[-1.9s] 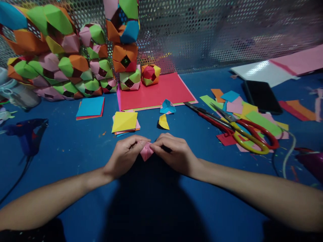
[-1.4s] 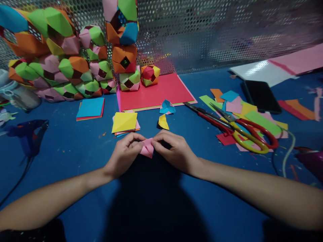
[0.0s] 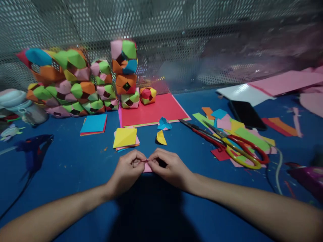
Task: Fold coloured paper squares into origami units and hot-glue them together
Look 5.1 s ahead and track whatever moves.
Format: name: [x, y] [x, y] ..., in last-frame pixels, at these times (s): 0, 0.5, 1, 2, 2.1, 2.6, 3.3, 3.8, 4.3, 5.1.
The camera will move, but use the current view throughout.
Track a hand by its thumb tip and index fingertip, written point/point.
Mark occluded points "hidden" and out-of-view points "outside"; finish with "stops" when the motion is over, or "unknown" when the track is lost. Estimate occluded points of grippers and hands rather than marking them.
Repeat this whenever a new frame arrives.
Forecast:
pink folded origami unit: [147, 166] [141, 171] [140, 164] [145, 164] [144, 164] [146, 168] [145, 170] [141, 162] [143, 158] [140, 160]
yellow folded origami unit: [161, 138] [161, 138] [161, 138] [161, 138] [161, 138] [161, 138] [161, 138] [161, 138] [156, 139] [152, 151]
left hand: [144, 162]/[146, 162] [138, 163]/[142, 166] [134, 161]/[140, 162] [140, 160]/[144, 160] [140, 160]/[144, 159] [141, 162]/[146, 162] [141, 163]/[145, 161] [136, 162]/[141, 160] [138, 159]/[144, 157] [138, 160]/[139, 155]
right hand: [150, 162]/[151, 165] [143, 165]/[145, 170] [143, 158]/[145, 164] [151, 146]/[152, 147] [150, 147]/[151, 148] [154, 153]/[152, 152] [149, 167]/[146, 166] [166, 140]/[160, 139] [162, 138]/[156, 136] [159, 153]/[158, 152]

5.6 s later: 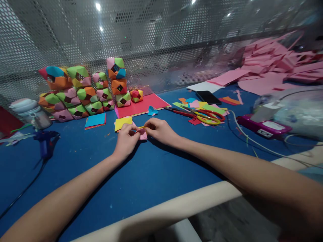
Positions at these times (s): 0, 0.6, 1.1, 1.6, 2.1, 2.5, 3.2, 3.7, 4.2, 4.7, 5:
right hand: [146, 129]/[145, 130] [145, 130]/[143, 132] [143, 131]/[141, 132] [142, 130]/[141, 129] [144, 129]/[146, 132] [144, 130]/[145, 132] [144, 131]/[146, 136] [142, 132]/[145, 137] [144, 130]/[142, 133] [142, 131]/[144, 135] [142, 133]/[145, 137]

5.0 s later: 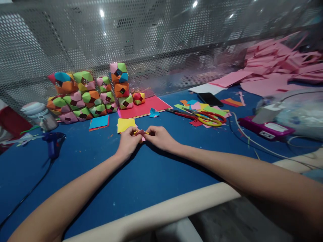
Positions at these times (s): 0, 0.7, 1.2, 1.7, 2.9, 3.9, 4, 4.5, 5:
yellow folded origami unit: [140, 133] [142, 132] [139, 137] [143, 136] [150, 136] [147, 137] stops
left hand: [142, 135]/[141, 134] [139, 136]/[141, 133] [139, 134]/[139, 132] [142, 128]/[145, 130] [143, 129]/[145, 134] [144, 131]/[146, 133] stops
right hand: [144, 134]/[147, 138] [143, 137]/[148, 142] [144, 128]/[145, 134] [148, 130]/[150, 133] [146, 128]/[148, 132] [145, 131]/[146, 134] stops

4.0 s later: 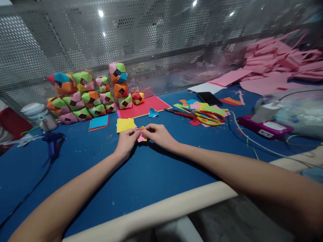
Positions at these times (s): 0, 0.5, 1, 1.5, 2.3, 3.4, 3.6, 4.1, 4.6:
pink folded origami unit: [141, 136] [143, 137] [142, 136] [141, 136] [143, 138] hidden hidden hidden [77, 158]
yellow folded origami unit: [144, 138] [146, 139] [145, 138] [145, 138] [146, 140] hidden hidden hidden [83, 155]
blue hot glue gun: [53, 143] [53, 143] [53, 143] [53, 143] [53, 143] [53, 143] [50, 145] [40, 153] hidden
right hand: [143, 130]/[143, 134] [146, 130]/[145, 133] [145, 131]/[144, 134] [145, 131]/[144, 133] [145, 131]/[143, 133] [53, 158]/[64, 151] unknown

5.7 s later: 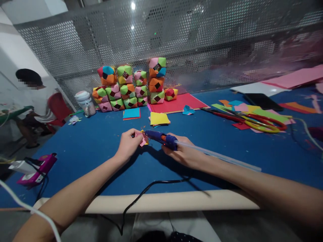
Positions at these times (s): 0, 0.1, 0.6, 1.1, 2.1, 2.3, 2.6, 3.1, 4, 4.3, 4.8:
pink folded origami unit: [143, 140] [143, 140] [144, 141] [143, 140] [154, 135] [158, 134] [158, 134] [159, 134] [159, 135] [160, 135] [159, 132]
yellow folded origami unit: [145, 141] [145, 139] [146, 141] [146, 141] [157, 136] [161, 135] [162, 135] [163, 136] [163, 136] [163, 136] [161, 133]
blue hot glue gun: [164, 140] [163, 139] [165, 142] [166, 141] [184, 127] [185, 130] [184, 130] [184, 132] [187, 130] [185, 130] [189, 124]
left hand: [142, 137]/[143, 138] [142, 137]/[143, 138] [142, 138]/[143, 138] [142, 138]/[143, 138] [155, 133]/[155, 133] [158, 132]/[158, 131] [158, 132]/[158, 132] [158, 132]/[160, 133] [158, 133]/[160, 133] [158, 133]/[160, 133] [158, 131]/[159, 130]
right hand: [163, 147]/[166, 148] [164, 147]/[165, 149] [165, 148]/[165, 149] [166, 148]/[168, 150] [180, 134]/[181, 139] [182, 137]/[183, 139] [183, 136]/[183, 139] [183, 140]/[183, 141] [185, 137]/[186, 140] [185, 138]/[187, 141] [184, 131]/[185, 136]

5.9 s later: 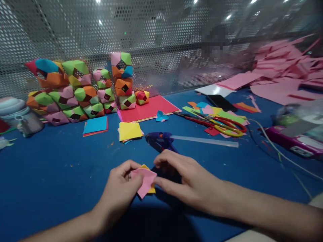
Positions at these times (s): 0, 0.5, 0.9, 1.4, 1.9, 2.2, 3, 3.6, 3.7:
pink folded origami unit: [145, 182] [148, 182] [148, 182] [149, 182] [152, 187] [147, 183] [150, 180] [149, 182] [147, 179]
yellow folded origami unit: [150, 186] [154, 185] [153, 185] [155, 185] [158, 189] [153, 183] [151, 169] [155, 187] [153, 183]
right hand: [157, 179]/[158, 175] [150, 174]/[151, 175] [151, 173]/[149, 173] [156, 173]/[152, 177] [153, 176]/[153, 169] [151, 174]/[151, 166] [153, 170]/[150, 166] [152, 169]/[151, 175] [153, 168]/[149, 168]

